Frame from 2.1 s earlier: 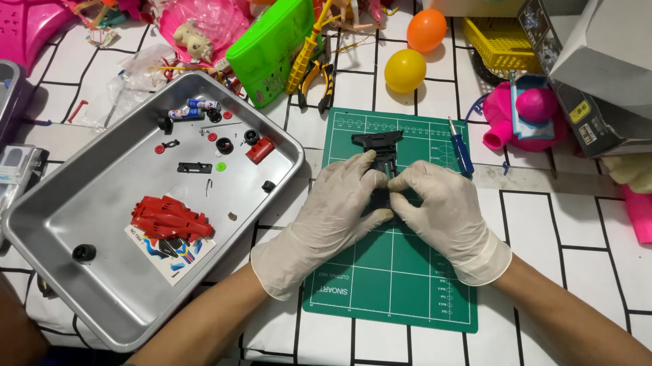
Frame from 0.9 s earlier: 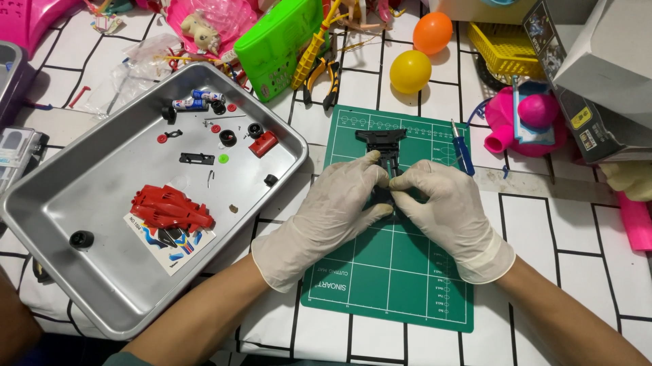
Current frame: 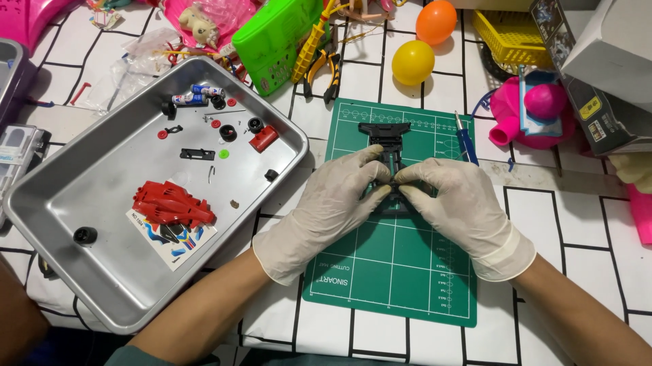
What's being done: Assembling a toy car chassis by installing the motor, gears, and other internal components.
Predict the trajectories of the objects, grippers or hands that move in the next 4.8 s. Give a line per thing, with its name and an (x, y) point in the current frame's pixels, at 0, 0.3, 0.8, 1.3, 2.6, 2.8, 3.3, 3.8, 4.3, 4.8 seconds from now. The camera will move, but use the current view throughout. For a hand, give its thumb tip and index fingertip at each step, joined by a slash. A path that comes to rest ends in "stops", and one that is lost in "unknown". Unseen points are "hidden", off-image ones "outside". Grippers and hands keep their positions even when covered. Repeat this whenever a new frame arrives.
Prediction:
small metal contact clip: (208, 118) (208, 118) (208, 118) (208, 118) (208, 118) (208, 118) (208, 118) (209, 114) (210, 109) (210, 105)
left hand: (385, 188)/(385, 181) (385, 185)/(387, 173) (387, 223)/(388, 165) (386, 219)/(389, 167) (390, 213)/(382, 191) (389, 213)/(382, 193) (394, 220)/(388, 187) (220, 125)/(222, 115) (198, 116)/(208, 112) (229, 120)/(232, 114)
right hand: (408, 186)/(395, 176) (407, 182)/(394, 174) (393, 200)/(395, 171) (397, 200)/(393, 166) (399, 200)/(392, 166) (400, 200)/(392, 165) stops

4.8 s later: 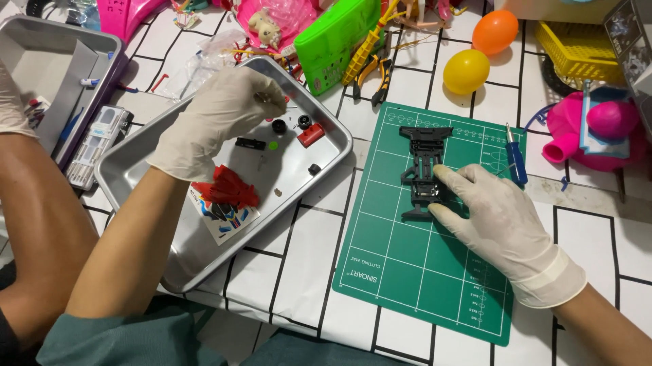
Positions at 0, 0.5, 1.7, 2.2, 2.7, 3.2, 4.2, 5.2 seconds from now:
small metal contact clip: (267, 99) (428, 153) hidden hidden hidden hidden hidden hidden
left hand: (282, 113)/(285, 109) (421, 152)/(427, 161) (414, 226)/(415, 166) (415, 224)/(410, 172) stops
right hand: (434, 209)/(436, 167) (456, 186)/(456, 159) (432, 186)/(426, 182) (431, 183)/(426, 182) (430, 178)/(423, 174) (424, 185)/(416, 175) (427, 181)/(419, 171) (446, 179)/(431, 177)

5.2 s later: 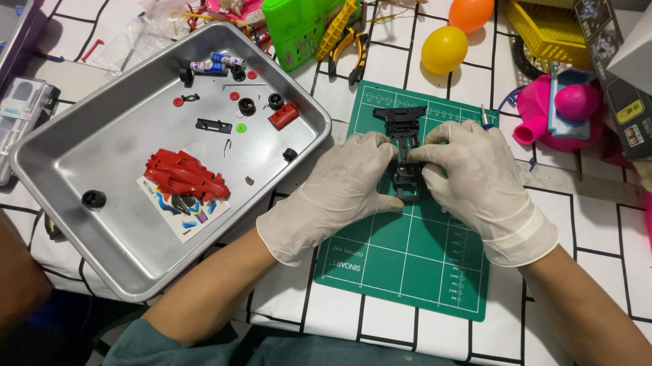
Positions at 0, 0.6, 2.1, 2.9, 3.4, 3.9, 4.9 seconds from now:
right hand: (431, 162)/(415, 160) (424, 168)/(408, 167) (427, 167)/(410, 167) (437, 166)/(416, 161) (433, 168)/(415, 160) (433, 168)/(413, 159) (429, 175)/(410, 183)

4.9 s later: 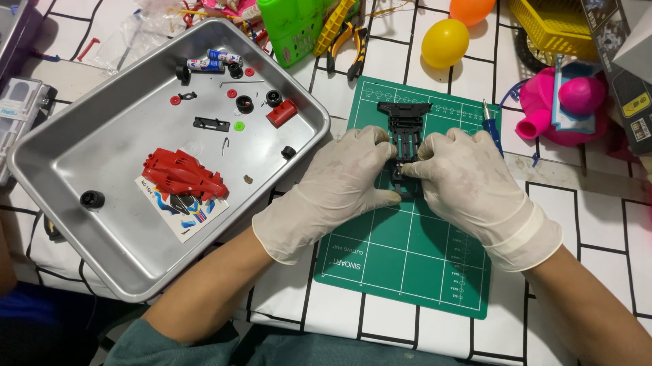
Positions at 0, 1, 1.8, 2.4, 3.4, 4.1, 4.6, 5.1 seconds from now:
black rubber tire ring: (244, 104) (244, 104) (244, 104) (244, 104) hidden hidden (242, 112) (250, 145)
left hand: (395, 199)/(393, 153) (397, 205)/(389, 153) (397, 204)/(388, 151) (404, 202)/(387, 154) (268, 105)/(270, 99) (244, 123)/(249, 116) (234, 118)/(243, 107) (232, 135)/(241, 128)
right hand: (430, 172)/(410, 180) (442, 162)/(422, 156) (433, 162)/(413, 157) (448, 161)/(432, 152) (533, 134)/(535, 101) (552, 143)/(544, 104) (548, 143)/(537, 110) (533, 138)/(521, 106)

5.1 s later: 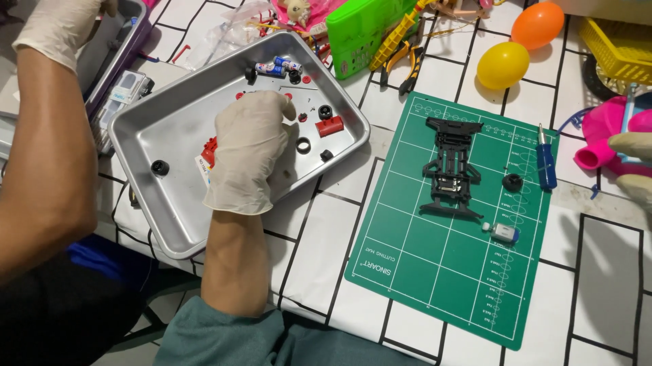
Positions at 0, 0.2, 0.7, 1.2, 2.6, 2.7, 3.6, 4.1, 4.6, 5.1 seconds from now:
small silver and blue motor: (504, 233) (504, 233) (504, 233) hidden (502, 214) (494, 207) (476, 186) (465, 175) (455, 173) (447, 177)
small green gear: hidden hidden (289, 130) hidden hidden hidden (448, 242) stops
left hand: (289, 134)/(298, 129) (278, 131)/(291, 128) (271, 135)/(291, 130) (287, 125)/(292, 110) (483, 252)/(506, 185) (501, 231)/(518, 201) (486, 202)/(502, 171) (468, 177)/(470, 148) (440, 196)/(440, 154) (440, 196)/(440, 163)
right hand: (595, 166)/(584, 131) (617, 181)/(608, 145) (606, 187)/(599, 144) (504, 244)/(515, 233) (522, 229)/(503, 195) (513, 222)/(503, 192) (500, 202)/(498, 186) (477, 185)/(477, 154) (468, 174)/(460, 164) (460, 182)/(454, 172)

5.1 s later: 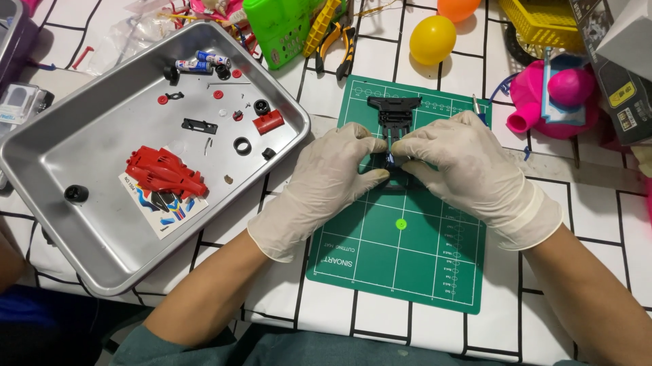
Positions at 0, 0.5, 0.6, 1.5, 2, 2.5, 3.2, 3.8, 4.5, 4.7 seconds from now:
left hand: (386, 179)/(382, 147) (384, 179)/(382, 146) (384, 178)/(384, 145) (385, 155)/(382, 154) (382, 158)/(383, 157) (385, 159)/(383, 156) (390, 161)/(397, 146) (397, 162)/(400, 152) (396, 165)/(401, 157) (394, 164)/(400, 158)
right hand: (403, 163)/(395, 154) (403, 164)/(394, 156) (402, 163)/(394, 156) (399, 160)/(395, 164) (401, 159)/(391, 165) (399, 159)/(396, 170) (408, 156)/(398, 163) (411, 159)/(402, 158) (408, 160)/(404, 162) (407, 158)/(407, 165)

